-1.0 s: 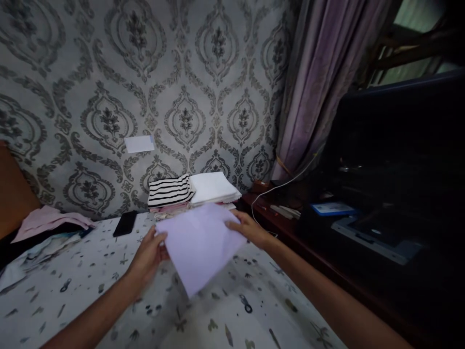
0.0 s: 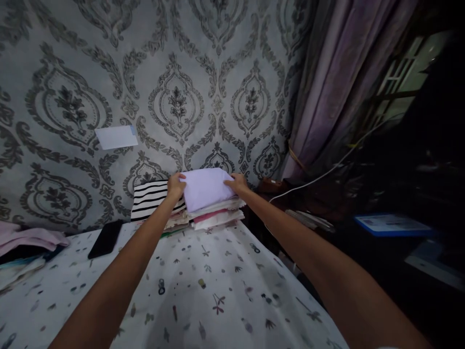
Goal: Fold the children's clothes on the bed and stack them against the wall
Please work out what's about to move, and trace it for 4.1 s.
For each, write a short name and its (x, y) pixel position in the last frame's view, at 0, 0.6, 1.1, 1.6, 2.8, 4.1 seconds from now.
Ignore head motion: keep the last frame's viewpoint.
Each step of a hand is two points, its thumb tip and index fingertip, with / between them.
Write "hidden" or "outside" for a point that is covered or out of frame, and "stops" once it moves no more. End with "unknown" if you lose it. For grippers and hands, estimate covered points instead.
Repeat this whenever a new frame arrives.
pink printed T-shirt: (28, 238) (28, 238) (28, 238) (15, 237) (88, 337) outside
right hand: (224, 181)/(226, 178) (212, 179)/(215, 169) (193, 195)/(194, 187) (171, 243)/(171, 235) outside (220, 266)/(224, 274)

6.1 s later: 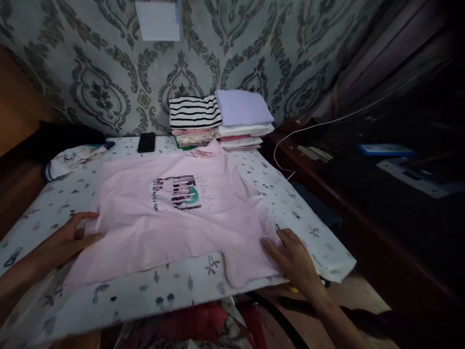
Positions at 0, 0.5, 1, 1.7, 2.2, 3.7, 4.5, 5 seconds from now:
right hand: (262, 237)/(269, 242) (278, 255)/(281, 265) (232, 217)/(225, 204) (260, 189)/(253, 193) (255, 189)/(250, 191) (257, 190)/(256, 191) (207, 166)/(206, 159) (207, 163)/(205, 160)

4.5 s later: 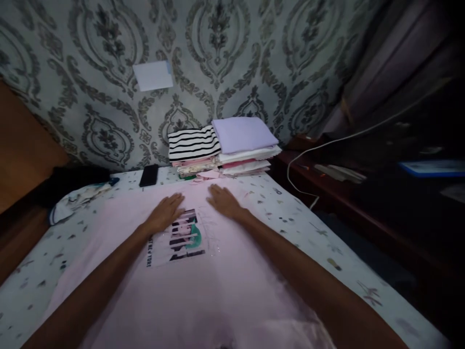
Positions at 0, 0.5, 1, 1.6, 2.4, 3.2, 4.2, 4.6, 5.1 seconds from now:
left hand: (184, 209)/(185, 198) (157, 215)/(160, 201) (155, 212)/(158, 203) (200, 192)/(202, 184) (199, 174)/(204, 170) (187, 205)/(190, 193) (108, 199)/(108, 194) (95, 212)/(100, 208) (93, 235)/(90, 232)
right hand: (208, 198)/(208, 189) (208, 196)/(206, 191) (215, 172)/(210, 172) (213, 160)/(209, 159) (210, 185)/(207, 183) (210, 184)/(211, 181) (209, 184)/(210, 184) (210, 185)/(210, 184) (107, 237)/(103, 237)

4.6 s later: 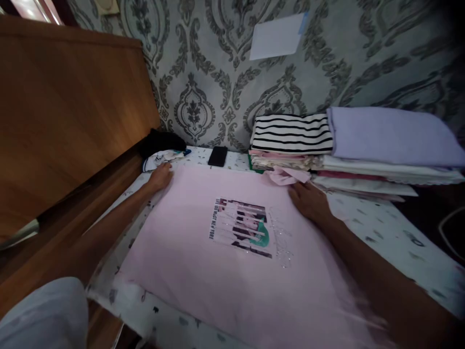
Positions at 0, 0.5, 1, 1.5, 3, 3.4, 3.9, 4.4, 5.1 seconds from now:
pink printed T-shirt: (240, 244) (242, 245) (235, 239) (238, 239) (240, 235) (241, 241) (232, 254) (234, 246) (233, 241)
left hand: (173, 174)/(176, 172) (169, 192)/(167, 189) (171, 193)/(174, 191) (181, 186)/(175, 188) (179, 173)/(178, 172) (176, 170)/(179, 166) (176, 191)/(182, 183) (194, 206)/(199, 193) (190, 169)/(193, 166)
right hand: (293, 189)/(291, 188) (185, 200)/(181, 199) (171, 192)/(176, 193) (171, 195)/(175, 191) (160, 214)/(151, 208) (161, 213)/(153, 206) (90, 341)/(84, 314) (206, 257)/(200, 237) (322, 196)/(314, 190)

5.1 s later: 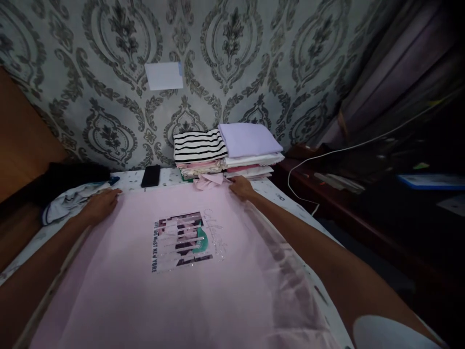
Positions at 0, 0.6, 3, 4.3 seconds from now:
pink printed T-shirt: (182, 257) (179, 257) (177, 281) (177, 273)
left hand: (116, 199)/(121, 194) (103, 209)/(98, 212) (88, 230)/(93, 228) (88, 238)/(96, 238)
right hand: (232, 187)/(228, 184) (240, 193)/(238, 192) (254, 234)/(256, 227) (249, 194)/(249, 196)

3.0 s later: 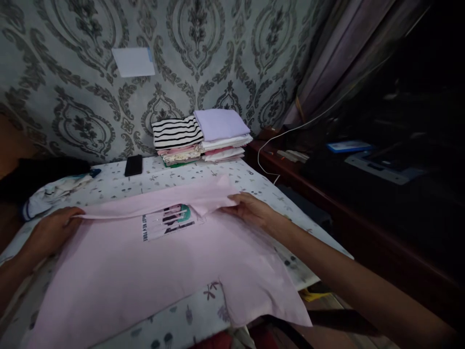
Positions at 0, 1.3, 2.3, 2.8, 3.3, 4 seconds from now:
left hand: (80, 215)/(84, 215) (80, 223)/(88, 224) (106, 227)/(108, 215) (105, 225)/(116, 218) (75, 230)/(81, 231) (114, 216)/(110, 204)
right hand: (226, 198)/(227, 193) (225, 172)/(225, 174) (207, 203)/(205, 196) (212, 215)/(215, 219) (211, 212)/(212, 217) (190, 197)/(188, 186)

